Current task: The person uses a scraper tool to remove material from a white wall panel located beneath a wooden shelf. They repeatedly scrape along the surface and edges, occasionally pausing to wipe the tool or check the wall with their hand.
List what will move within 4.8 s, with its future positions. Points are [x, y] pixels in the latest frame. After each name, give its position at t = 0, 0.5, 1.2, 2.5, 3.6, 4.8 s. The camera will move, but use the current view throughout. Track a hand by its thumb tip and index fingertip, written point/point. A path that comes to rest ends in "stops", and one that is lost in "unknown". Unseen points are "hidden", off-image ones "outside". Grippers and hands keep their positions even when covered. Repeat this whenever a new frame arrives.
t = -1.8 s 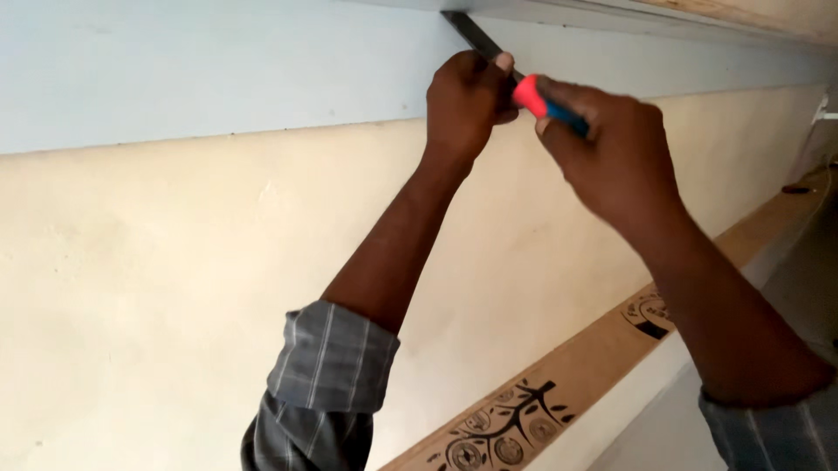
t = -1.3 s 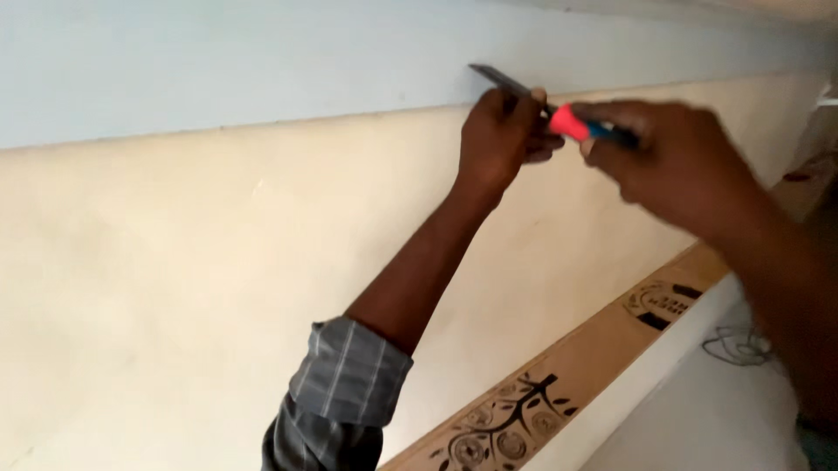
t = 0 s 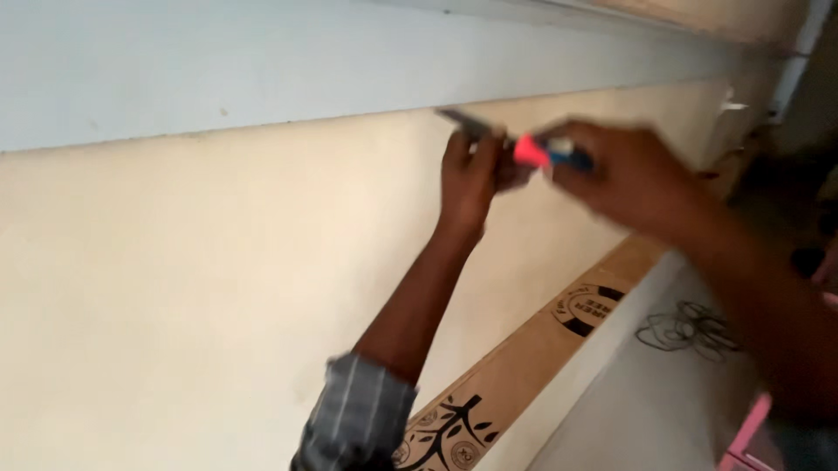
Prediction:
steel chisel with red and blue handle: [513, 144] [622, 454] outside outside outside outside
left hand: [500, 126]/[495, 136] [613, 372]/[610, 337] outside outside outside outside
right hand: [552, 172]/[547, 144] outside outside outside outside outside

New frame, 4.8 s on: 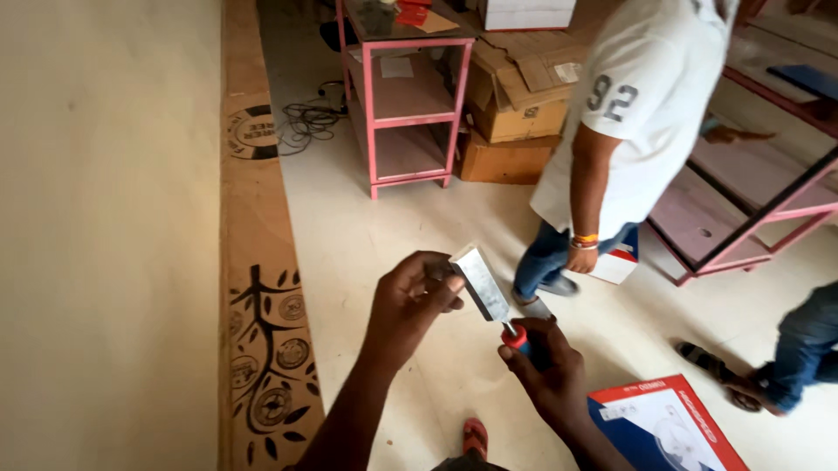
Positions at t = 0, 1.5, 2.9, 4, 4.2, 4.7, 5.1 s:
steel chisel with red and blue handle: [505, 322] outside hidden hidden hidden hidden hidden
left hand: [454, 278]/[453, 271] outside unknown
right hand: [505, 350]/[518, 328] outside unknown

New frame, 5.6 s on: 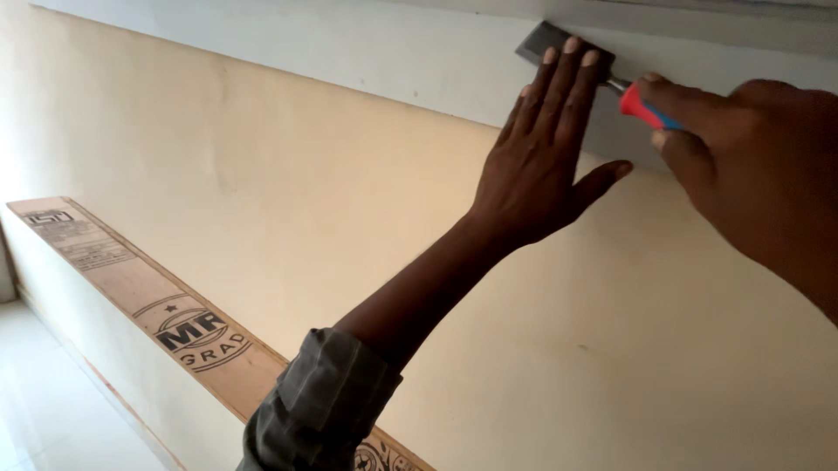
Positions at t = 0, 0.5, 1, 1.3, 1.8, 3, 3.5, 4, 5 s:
steel chisel with red and blue handle: [615, 84] [407, 81] [629, 98] [638, 96] [630, 90] [556, 65] [578, 60] [532, 35] [483, 26]
left hand: [623, 166]/[581, 57] [436, 136]/[387, 55] [627, 179]/[553, 83] [643, 166]/[571, 81] [637, 158]/[572, 66] [573, 129]/[512, 34] [581, 131]/[514, 27] [551, 111]/[480, 0] [491, 95]/[438, 4]
right hand: [652, 135]/[642, 81] [433, 120]/[430, 77] [692, 165]/[678, 131] [702, 160]/[681, 122] [695, 157]/[680, 125] [618, 134]/[602, 92] [631, 137]/[612, 81] [591, 121]/[577, 60] [546, 100]/[520, 50]

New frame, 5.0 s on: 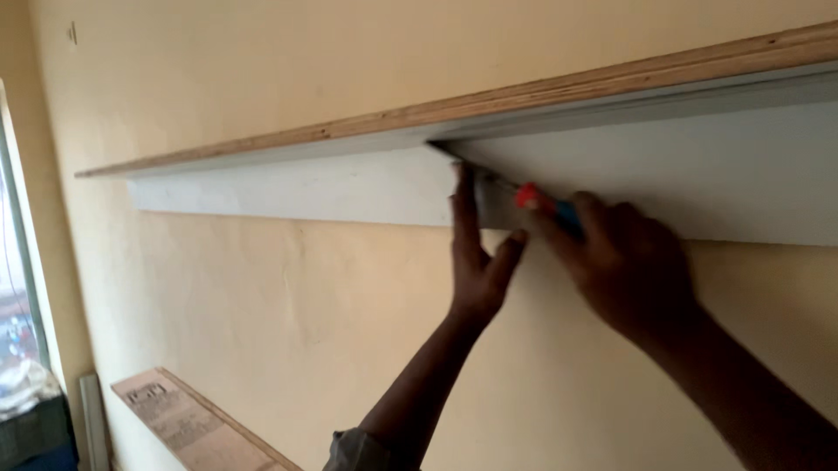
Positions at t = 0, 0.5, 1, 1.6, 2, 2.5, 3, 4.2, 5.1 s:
steel chisel with red and blue handle: [505, 183] [525, 182] [508, 180] [454, 175] [432, 177] [419, 177] [557, 169] [604, 180] [555, 199]
left hand: [521, 236]/[464, 170] [538, 240]/[475, 166] [509, 234]/[449, 161] [472, 224]/[419, 155] [453, 226]/[396, 156] [444, 217]/[392, 158] [587, 239]/[497, 159] [614, 248]/[538, 176] [561, 263]/[532, 187]
right hand: [574, 236]/[541, 199] [592, 235]/[563, 201] [567, 227]/[534, 191] [522, 226]/[485, 191] [482, 230]/[461, 196] [475, 222]/[456, 195] unknown

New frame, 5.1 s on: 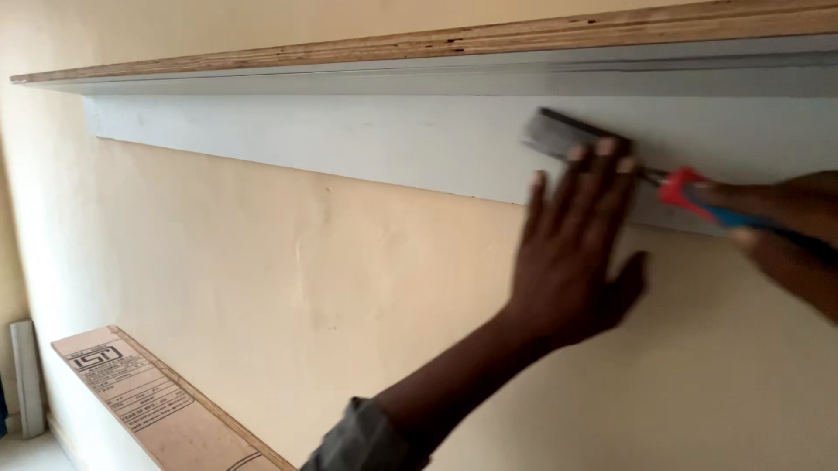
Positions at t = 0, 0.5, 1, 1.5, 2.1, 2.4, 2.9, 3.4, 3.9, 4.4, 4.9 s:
steel chisel with red and blue handle: [652, 175] [480, 152] [488, 162] [378, 149] [440, 155] [368, 135] [357, 155] [361, 159] [368, 181] [354, 203] [333, 194]
left hand: [641, 259]/[625, 157] [510, 225]/[453, 142] [521, 251]/[463, 154] [429, 218]/[362, 143] [472, 244]/[415, 145] [416, 212]/[354, 126] [401, 232]/[340, 145] [405, 240]/[347, 152] [412, 246]/[352, 171] [396, 267]/[346, 192] [376, 247]/[328, 182]
right hand: [648, 220]/[632, 169] [525, 200]/[515, 158] [485, 195]/[478, 162] [416, 185]/[405, 157] [466, 194]/[458, 159] [395, 168]/[393, 142] [380, 191]/[384, 161] [380, 196]/[386, 167] [401, 212]/[387, 199] [370, 228]/[376, 221] [355, 220]/[351, 203]

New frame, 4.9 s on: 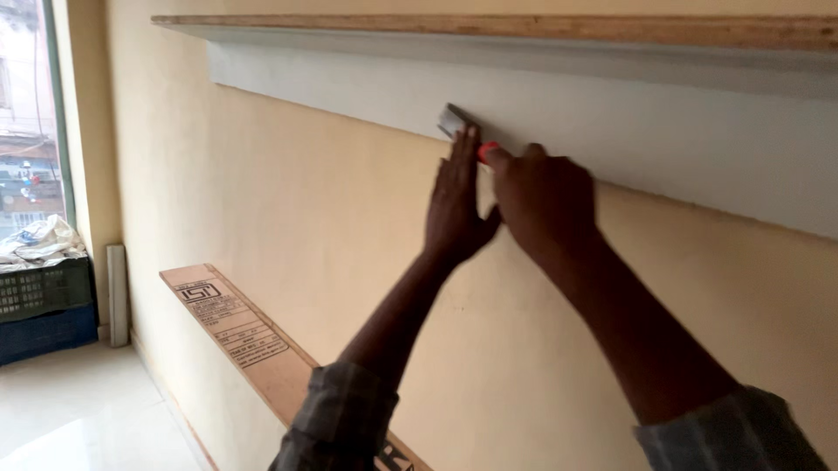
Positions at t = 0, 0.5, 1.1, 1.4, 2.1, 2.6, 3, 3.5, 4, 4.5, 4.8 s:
steel chisel with red and blue handle: [479, 144] [536, 382] outside outside hidden hidden hidden outside hidden hidden hidden
left hand: [503, 203]/[474, 132] [436, 307]/[435, 268] outside outside unknown
right hand: [504, 170]/[500, 154] [580, 452]/[574, 408] outside outside unknown

